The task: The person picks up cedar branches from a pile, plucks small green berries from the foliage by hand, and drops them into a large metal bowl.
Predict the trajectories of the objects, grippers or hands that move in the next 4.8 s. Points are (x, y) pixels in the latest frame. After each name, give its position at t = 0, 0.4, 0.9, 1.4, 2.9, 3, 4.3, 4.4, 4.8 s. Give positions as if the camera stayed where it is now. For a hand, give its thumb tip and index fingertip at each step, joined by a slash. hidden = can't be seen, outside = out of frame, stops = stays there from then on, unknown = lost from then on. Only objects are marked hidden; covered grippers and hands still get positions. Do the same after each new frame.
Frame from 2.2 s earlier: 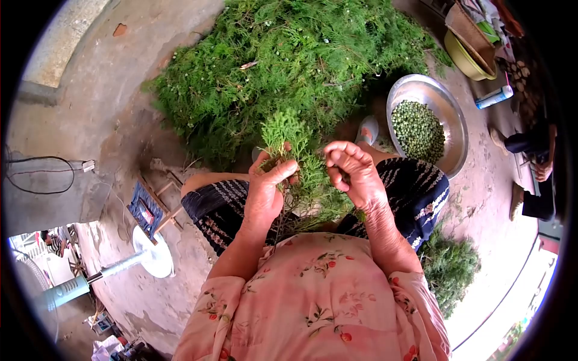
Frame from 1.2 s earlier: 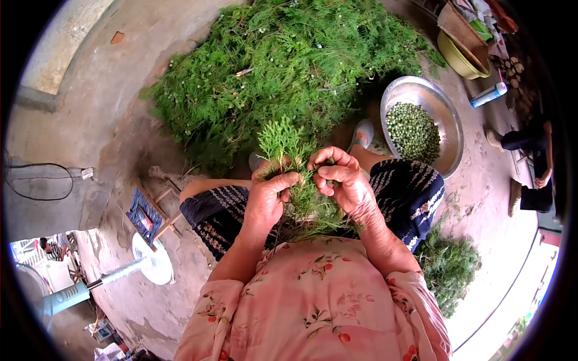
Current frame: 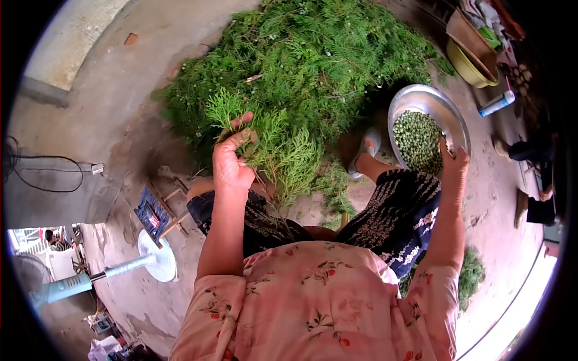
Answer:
leafy cedar branch: (269, 144) (269, 147) (261, 158) (268, 157) hidden hidden hidden hidden hidden
left hand: (245, 132)/(243, 119) (229, 129)/(233, 111) (227, 131)/(235, 115) (228, 131)/(236, 115) (180, 119)/(186, 111) (181, 120)/(187, 113) stops
right hand: (443, 141)/(450, 145) (469, 152)/(473, 154) (472, 148)/(478, 147) (318, 198)/(311, 207) (284, 160)/(282, 159) (285, 162)/(283, 161) (279, 156)/(278, 153) (276, 159)/(275, 154) (281, 180)/(279, 178)

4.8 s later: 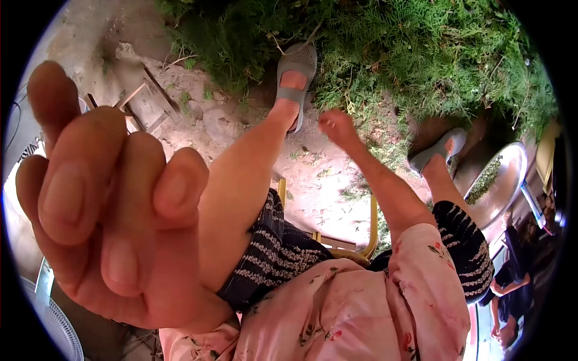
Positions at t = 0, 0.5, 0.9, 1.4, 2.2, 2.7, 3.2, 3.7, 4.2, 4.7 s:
small cedar sprig: hidden hidden hidden hidden hidden (355, 135) (434, 215) (464, 243) (420, 275) hidden
left hand: (43, 170)/(67, 60) (51, 140)/outside (82, 83)/outside (132, 60)/outside (130, 85)/outside (438, 196)/(434, 67) (427, 233)/(454, 203) (450, 256)/(439, 248) (411, 283)/(412, 270) (393, 277)/(407, 266)
right hand: (322, 124)/(320, 120) (316, 146)/(313, 144) (357, 94)/(351, 86) (370, 100)/(371, 93) (339, 111)/(339, 109) (352, 124)/(356, 126) (440, 216)/(433, 208) (463, 254)/(463, 242) (487, 207)/(487, 203) (488, 184)/(489, 178)

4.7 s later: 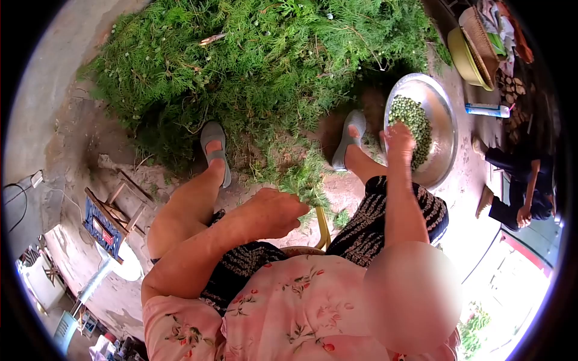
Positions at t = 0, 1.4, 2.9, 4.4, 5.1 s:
left hand: (294, 223)/(304, 212) (289, 209)/(292, 197) (280, 210)/(281, 195) (279, 207)/(278, 193) (282, 209)/(282, 197)
right hand: (391, 127)/(392, 122) (298, 144)/(300, 139) (292, 150)/(295, 144) (276, 155)/(277, 153) (321, 152)/(323, 151)

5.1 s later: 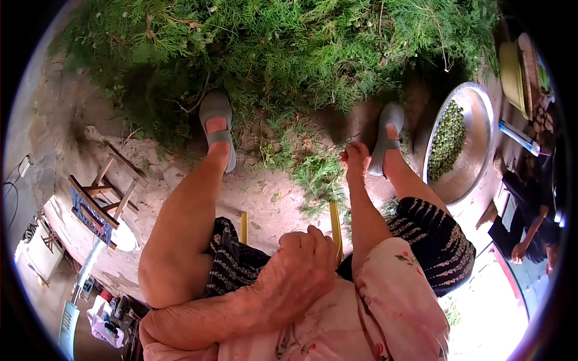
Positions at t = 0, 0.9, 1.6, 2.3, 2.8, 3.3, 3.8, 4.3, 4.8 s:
tiny cedar twig with berries: hidden (339, 145) (362, 199) (403, 227) hidden hidden hidden hidden hidden
cedar branch with a pale berry: (429, 13) (429, 13) (429, 13) (429, 13) (429, 13) (429, 13) (429, 13) (418, 4) (531, 102)
left hand: (308, 262)/(310, 246) (303, 237)/(311, 210) (352, 213)/(362, 180) (385, 241)/(390, 213) (337, 253)/(350, 248) (360, 260)/(384, 245) (375, 225)/(393, 201) (428, 162)/(441, 120) (501, 128)/(469, 98)
right hand: (349, 145)/(351, 143) (333, 147)/(336, 142) (369, 212)/(370, 196) (415, 241)/(416, 231) (470, 187)/(479, 187) (401, 120)/(400, 113) (448, 53)/(446, 47) (421, 25)/(434, 20) (491, 124)/(494, 134)

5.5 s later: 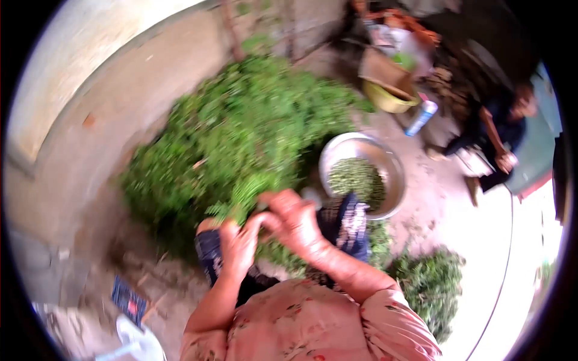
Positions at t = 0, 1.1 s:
cedar branch with a pale berry: (244, 199) (280, 215)
left hand: (257, 217)/(257, 212) (276, 213)/(290, 207)
right hand: (262, 216)/(264, 197) (428, 173)/(423, 166)

